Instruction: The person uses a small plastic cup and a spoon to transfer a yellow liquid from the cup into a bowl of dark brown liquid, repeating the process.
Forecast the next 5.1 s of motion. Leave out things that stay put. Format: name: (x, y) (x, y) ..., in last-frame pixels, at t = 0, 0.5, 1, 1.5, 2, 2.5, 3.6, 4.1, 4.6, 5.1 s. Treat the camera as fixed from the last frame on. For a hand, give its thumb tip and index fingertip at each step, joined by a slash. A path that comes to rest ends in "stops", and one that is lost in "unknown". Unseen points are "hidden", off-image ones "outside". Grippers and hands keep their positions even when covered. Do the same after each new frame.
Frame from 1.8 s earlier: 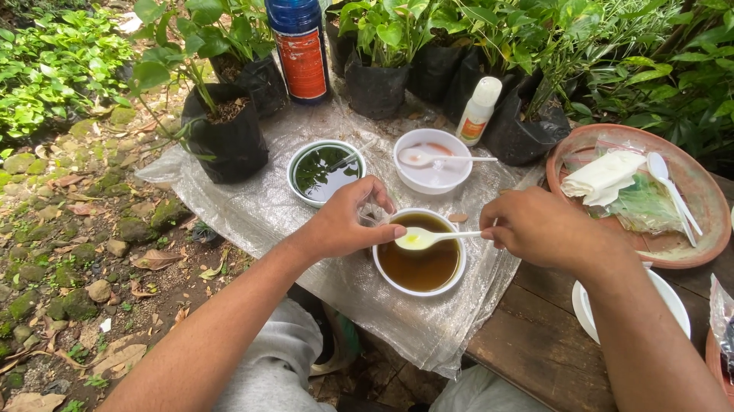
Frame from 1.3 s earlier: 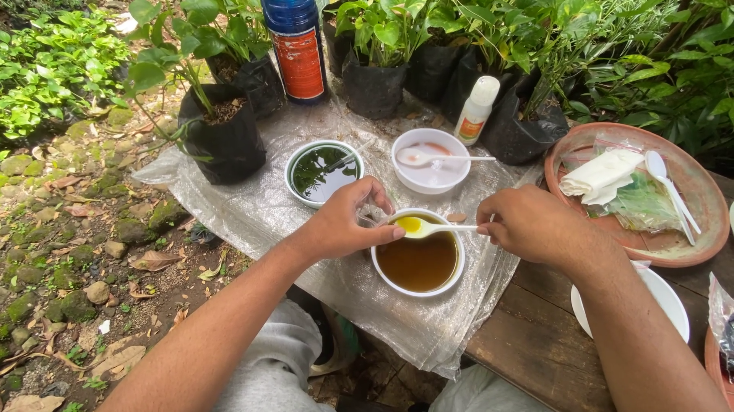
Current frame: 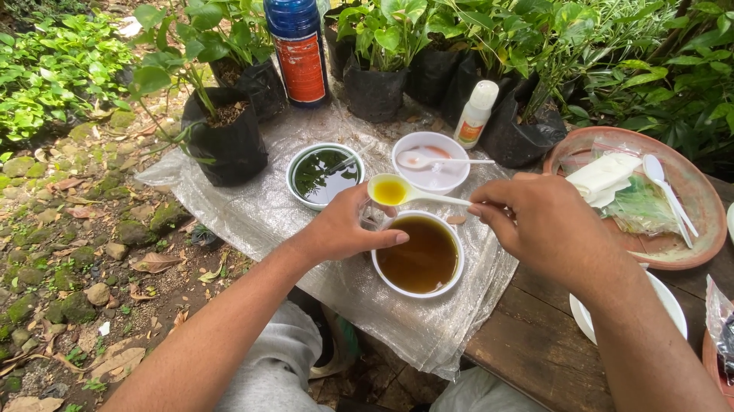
white plastic spoon: (416, 195) (415, 198) (443, 234) (435, 228) (439, 210) (426, 190) (446, 197) (441, 231) stops
left hand: (408, 236)/(398, 207) (407, 235)/(392, 211) (402, 231)/(384, 210) stops
right hand: (475, 210)/(470, 208) (471, 212)/(468, 203) (503, 228)/(500, 237) (486, 227)/(490, 235) (500, 214)/(500, 224) (484, 205)/(481, 205) (506, 209)/(502, 212) (489, 229)/(491, 233) stops

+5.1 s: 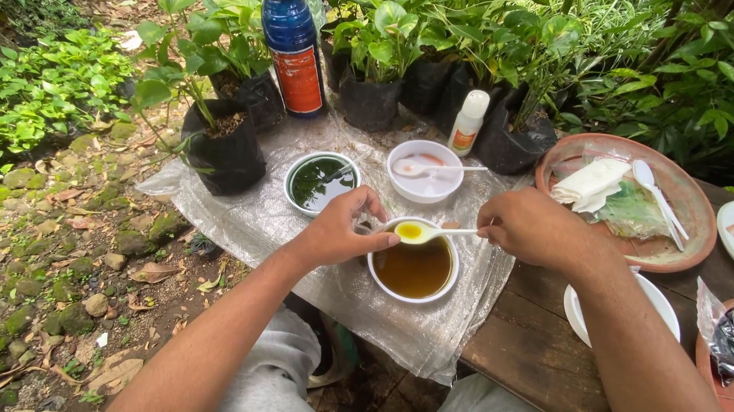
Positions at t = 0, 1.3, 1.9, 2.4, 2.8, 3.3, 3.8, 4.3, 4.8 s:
white plastic spoon: (436, 232) (407, 205) (437, 244) (431, 234) (433, 231) (435, 211) (402, 208) (413, 200) (441, 242)
left hand: (398, 240)/(376, 219) (400, 242)/(384, 220) (399, 239)/(382, 219) (399, 240)/(379, 218) (398, 240)/(380, 219) (399, 241)/(379, 221) (404, 244)/(392, 218) (401, 242)/(395, 206) (397, 239)/(380, 220)
right hand: (483, 230)/(483, 233) (460, 218)/(460, 209) (487, 239)/(491, 250) (482, 231)/(480, 233) (483, 229)/(481, 230) (497, 220)/(495, 223) (459, 222)/(459, 220) (467, 215)/(465, 213) (493, 240)/(496, 247)

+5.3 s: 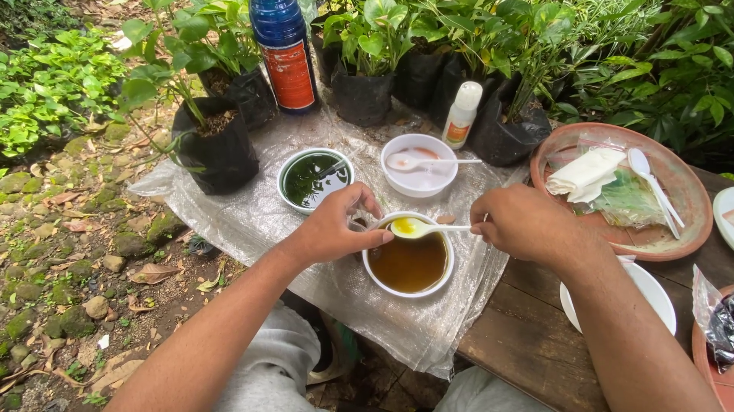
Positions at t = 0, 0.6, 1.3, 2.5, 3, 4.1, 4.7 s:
white plastic spoon: (430, 228) (430, 204) (394, 204) (428, 231) (428, 225) (405, 197) (431, 239)
right hand: (481, 227)/(482, 230) (493, 210)/(496, 223) (447, 215)/(455, 218) (474, 228)/(479, 229) (474, 222)/(475, 220) (463, 210)/(464, 207) (476, 233)/(477, 233)

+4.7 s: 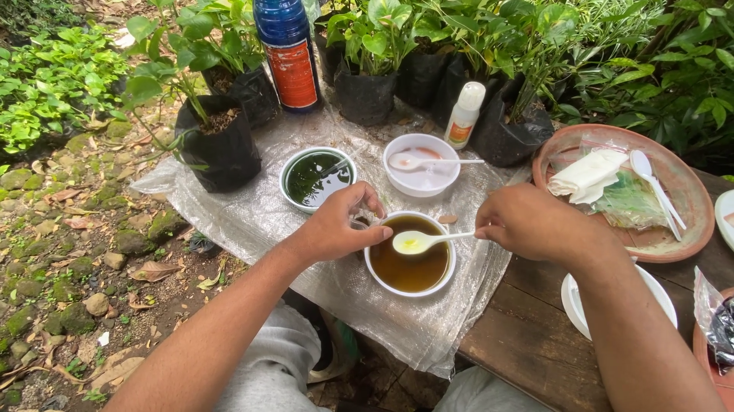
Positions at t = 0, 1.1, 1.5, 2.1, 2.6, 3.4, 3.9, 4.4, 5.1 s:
white plastic spoon: (434, 239) (430, 227) (430, 229) (435, 211) (414, 195) (394, 202) (433, 237) (427, 231) (428, 231)
right hand: (478, 233)/(480, 233) (476, 226)/(480, 229) (475, 227)/(479, 229) (483, 215)/(491, 225) (470, 210)/(471, 209) (443, 220)/(451, 216) (488, 234)/(491, 243) (474, 232)/(475, 234) (475, 231)/(476, 232)

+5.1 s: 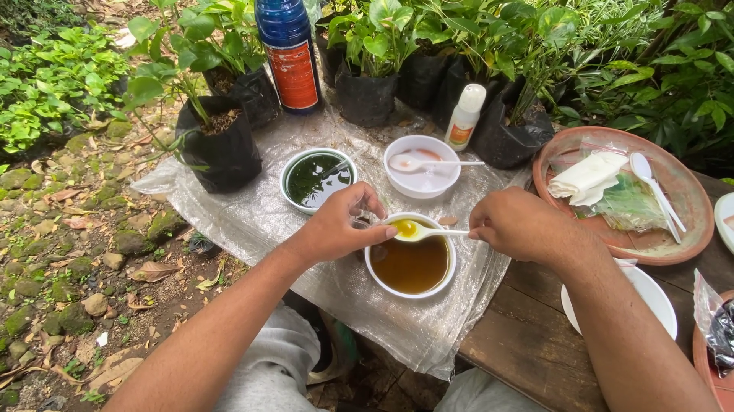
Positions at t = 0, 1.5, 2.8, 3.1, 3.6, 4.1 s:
white plastic spoon: (429, 232) (395, 200) (433, 238) (430, 234) (431, 232) (435, 226)
left hand: (395, 232)/(377, 215) (394, 227)/(385, 221) (383, 219)/(373, 214) (384, 223)/(375, 219) (384, 226)/(375, 220) (385, 229)/(373, 219)
right hand: (475, 233)/(477, 234) (448, 220)/(451, 214) (482, 240)/(484, 241) (480, 237)/(481, 236) (479, 233)/(481, 234) (482, 226)/(484, 227)

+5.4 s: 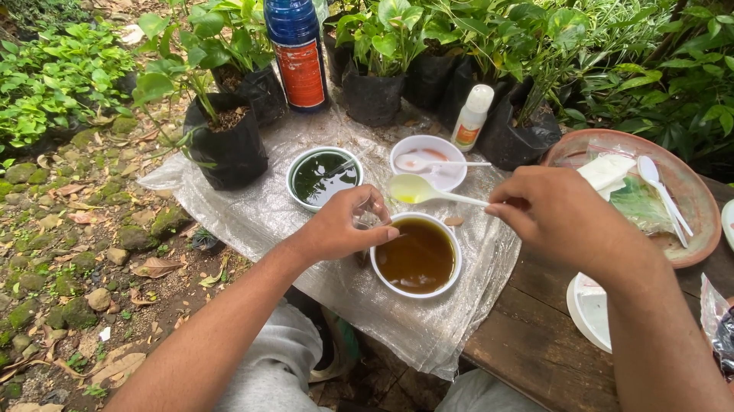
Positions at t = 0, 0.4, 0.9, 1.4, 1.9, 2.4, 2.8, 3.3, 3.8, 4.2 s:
white plastic spoon: (436, 195) (439, 237) (435, 231) (436, 226) (424, 194) (404, 206) (423, 194) (440, 230) (437, 228) (439, 208)
right hand: (490, 209)/(495, 212) (488, 236)/(509, 245) (479, 231)/(482, 233) (485, 227)/(492, 236) (482, 210)/(483, 209) (457, 222)/(464, 218) (479, 212)/(480, 207) (484, 228)/(500, 238) (484, 222)/(484, 222) (490, 209)/(496, 213)

